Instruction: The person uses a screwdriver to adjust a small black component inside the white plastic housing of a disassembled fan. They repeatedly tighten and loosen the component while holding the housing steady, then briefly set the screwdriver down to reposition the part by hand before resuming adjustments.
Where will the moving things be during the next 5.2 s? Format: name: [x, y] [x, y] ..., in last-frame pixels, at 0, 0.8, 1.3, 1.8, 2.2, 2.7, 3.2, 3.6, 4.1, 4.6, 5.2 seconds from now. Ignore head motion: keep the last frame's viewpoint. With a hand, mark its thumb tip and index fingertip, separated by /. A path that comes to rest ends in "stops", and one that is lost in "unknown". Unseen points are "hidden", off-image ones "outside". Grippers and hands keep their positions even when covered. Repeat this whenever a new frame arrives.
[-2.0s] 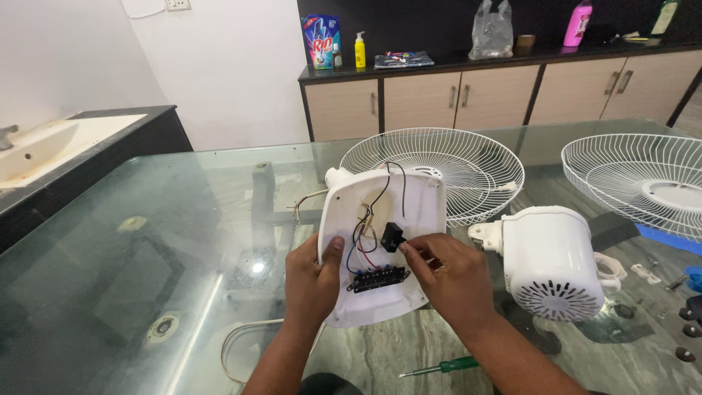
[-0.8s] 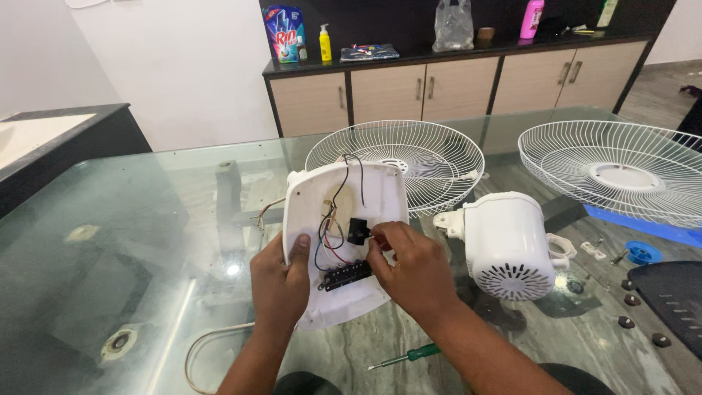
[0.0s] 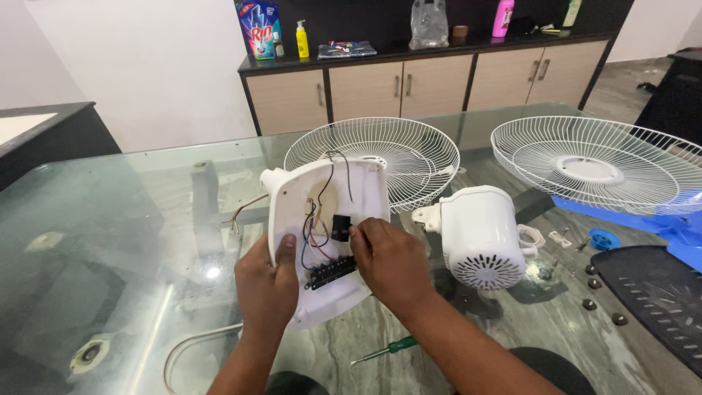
green-handled screwdriver: [388, 349] [388, 349] [388, 349] [403, 328] [469, 304] [405, 232] [388, 253] [396, 245] [395, 244] [400, 243] [403, 239]
left hand: [290, 235]/[292, 242] [289, 231]/[292, 241] [278, 234]/[281, 233] [285, 237]/[279, 239] [284, 233]/[250, 215] [287, 230]/[279, 225] [297, 239]/[301, 231] [293, 246]/[293, 225] [296, 248]/[299, 228] [303, 258]/[299, 224] [307, 263]/[306, 227]
right hand: [351, 233]/[361, 237] [348, 222]/[359, 239] [414, 355]/[412, 331] [423, 341]/[423, 325] [479, 308]/[481, 302] [395, 235]/[409, 232] [377, 258]/[381, 241] [389, 251]/[389, 237] [389, 250]/[390, 238] [395, 245]/[394, 232] [398, 244]/[407, 233]

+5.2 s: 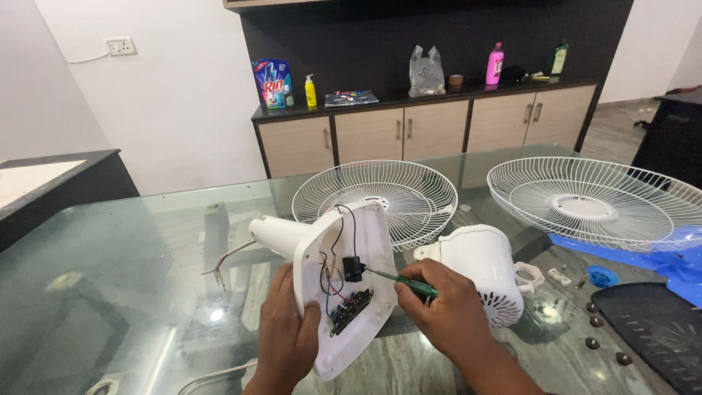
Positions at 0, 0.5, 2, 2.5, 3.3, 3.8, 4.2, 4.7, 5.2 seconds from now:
left hand: [313, 304]/[312, 269] [312, 304]/[309, 267] [307, 313]/[311, 270] stops
right hand: [399, 285]/[406, 274] [398, 290]/[408, 276] [398, 281]/[403, 281] [394, 293]/[390, 279] [397, 287]/[402, 301] [394, 298]/[401, 283] [390, 297]/[396, 282] [388, 292]/[391, 283] [390, 297]/[396, 287]

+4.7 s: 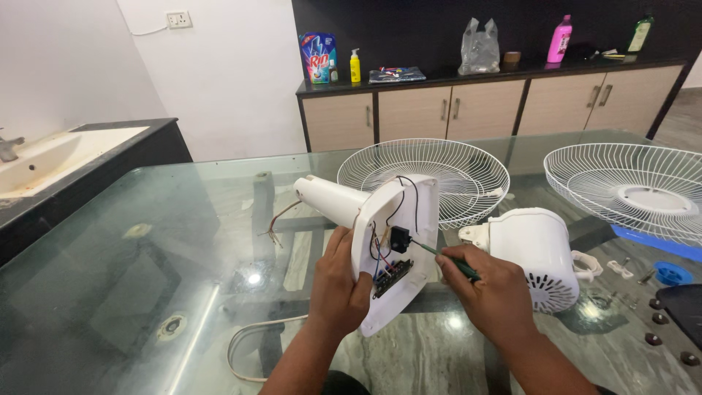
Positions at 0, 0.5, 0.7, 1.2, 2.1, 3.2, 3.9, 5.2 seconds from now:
left hand: [360, 275]/[366, 229] [360, 274]/[361, 235] [362, 275]/[365, 237] [360, 273]/[363, 235] [356, 270]/[362, 228] [354, 272]/[364, 240] [342, 271]/[352, 250] [351, 276]/[360, 240]
right hand: [441, 262]/[444, 254] [442, 267]/[449, 259] [445, 257]/[453, 266] [441, 266]/[444, 253] [441, 270]/[451, 254] [447, 262]/[455, 263] [449, 269]/[450, 253] [445, 272]/[445, 258]

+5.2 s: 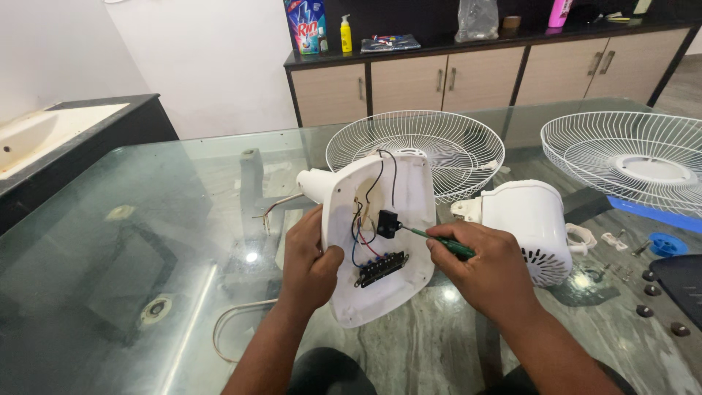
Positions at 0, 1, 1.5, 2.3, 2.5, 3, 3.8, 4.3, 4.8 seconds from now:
white plastic fan base housing: [377, 233] [375, 231] [376, 232] [376, 231] [377, 231] [374, 227] [370, 231] [366, 231] [360, 228]
green-handled screwdriver: [438, 240] [434, 239] [435, 239] [437, 239] [436, 241] [442, 240] [545, 211] [424, 256] outside
left hand: [333, 253]/[343, 215] [337, 253]/[346, 221] [337, 254]/[349, 223] [339, 252]/[348, 213] [336, 252]/[345, 212] [332, 249]/[333, 204] [327, 248]/[329, 206] [324, 246]/[327, 213] [321, 245]/[321, 224]
right hand: [432, 246]/[432, 232] [429, 244]/[430, 239] [428, 242]/[428, 240] [432, 237]/[428, 242] [431, 241]/[428, 245] [439, 244]/[443, 235] [496, 232]/[540, 194] [409, 254]/[407, 250] outside

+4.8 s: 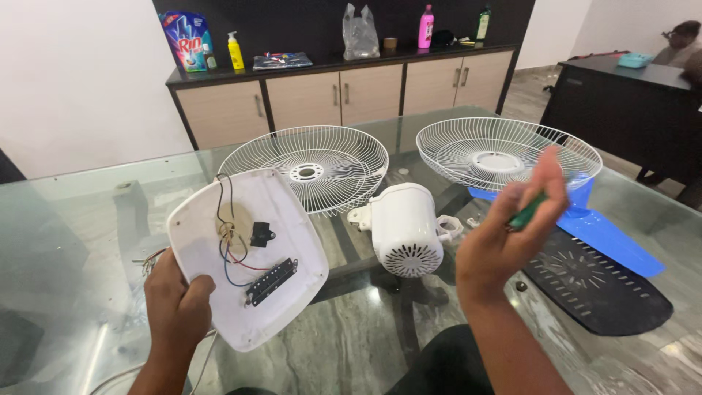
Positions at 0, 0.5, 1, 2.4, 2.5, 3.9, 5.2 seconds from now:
green-handled screwdriver: [534, 206] [395, 251] [426, 310] [410, 310] [398, 297] [359, 258] [345, 259]
right hand: [517, 186]/[544, 160] [373, 272]/[375, 237] [412, 334]/[410, 315] [390, 321]/[392, 289] [380, 310]/[388, 270] [345, 256]/[341, 257] [336, 255]/[344, 247]

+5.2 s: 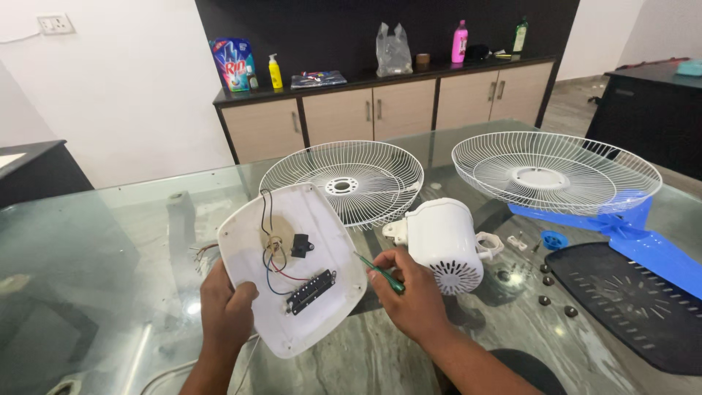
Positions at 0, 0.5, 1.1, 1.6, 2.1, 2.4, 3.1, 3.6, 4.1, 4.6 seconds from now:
white plastic fan base housing: [292, 268] [289, 266] [292, 265] [300, 267] [307, 272] stops
green-handled screwdriver: [378, 272] [454, 239] [382, 270] [370, 274] [361, 279] [362, 277] [369, 273] stops
left hand: [246, 288]/[252, 268] [245, 287]/[249, 268] [248, 286]/[252, 273] [255, 287]/[261, 260] [262, 291]/[267, 251] [261, 292]/[267, 252] [266, 297]/[273, 253] [267, 299]/[274, 252] [267, 302]/[273, 251] [269, 301]/[271, 246]
right hand: [370, 269]/[378, 260] [442, 230]/[448, 206] [373, 272]/[374, 252] [361, 278]/[359, 265] [354, 289]/[354, 270] [356, 285]/[356, 268] [365, 270]/[357, 265] [358, 282]/[356, 267] [360, 287]/[354, 271] [362, 287]/[360, 270]

